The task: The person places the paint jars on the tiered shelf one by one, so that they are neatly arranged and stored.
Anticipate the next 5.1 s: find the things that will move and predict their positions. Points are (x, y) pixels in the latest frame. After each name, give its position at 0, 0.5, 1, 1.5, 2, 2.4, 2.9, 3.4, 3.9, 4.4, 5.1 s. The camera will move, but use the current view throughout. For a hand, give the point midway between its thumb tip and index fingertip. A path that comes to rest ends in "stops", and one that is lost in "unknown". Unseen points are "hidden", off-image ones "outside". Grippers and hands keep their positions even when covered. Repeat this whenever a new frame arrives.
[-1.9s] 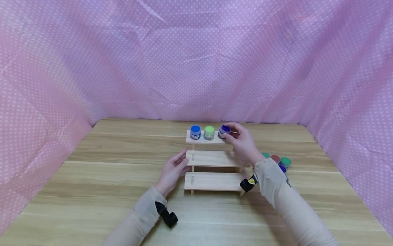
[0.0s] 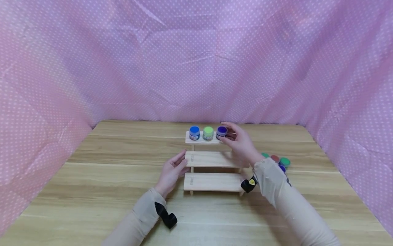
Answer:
right hand: (219, 132) (229, 132) (245, 149) (260, 159) (275, 169) (278, 177) (280, 184) (278, 187) (276, 191) (277, 192) (279, 196)

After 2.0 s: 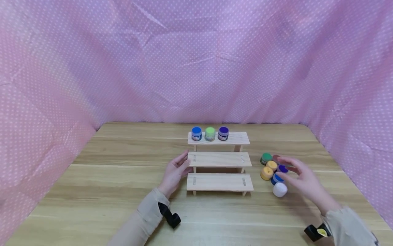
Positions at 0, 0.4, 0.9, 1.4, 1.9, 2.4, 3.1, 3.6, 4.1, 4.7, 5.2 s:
white paint jar: (280, 189) (280, 189) (280, 189) (280, 189) (280, 190) (280, 190) (282, 193) (282, 193) (285, 190) (281, 180) (276, 172)
right hand: (278, 168) (280, 177) (283, 183) (281, 186) (279, 191) (280, 191) (282, 196) (282, 196) (284, 191) (281, 180) (276, 172)

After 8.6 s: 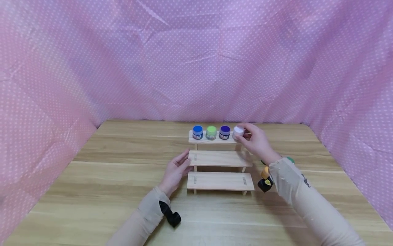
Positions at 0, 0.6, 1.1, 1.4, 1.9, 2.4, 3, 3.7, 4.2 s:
right hand: (236, 132) (242, 132) (254, 143) (259, 149) (275, 158) (284, 166) (284, 174) (279, 178) (276, 180)

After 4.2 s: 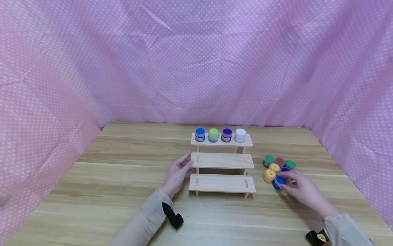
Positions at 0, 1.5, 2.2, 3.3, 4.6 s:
blue paint jar: (279, 182) (284, 189) (284, 185) (262, 168) (220, 158)
right hand: (278, 183) (282, 191) (282, 184) (260, 167) (218, 157)

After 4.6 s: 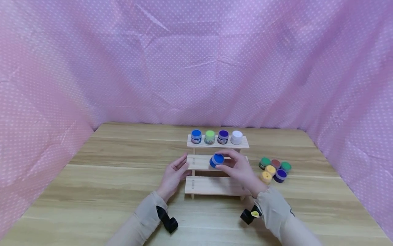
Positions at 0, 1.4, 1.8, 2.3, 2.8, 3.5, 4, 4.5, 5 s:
blue paint jar: (217, 161) (198, 158) stops
right hand: (215, 160) (195, 156) (194, 156) (194, 158) (193, 157) (193, 158) (193, 157) (197, 157) (213, 164)

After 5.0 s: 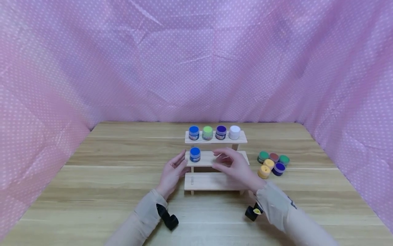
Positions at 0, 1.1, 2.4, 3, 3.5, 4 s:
right hand: (212, 160) (243, 169) (277, 167) (283, 164) (281, 167) (279, 170)

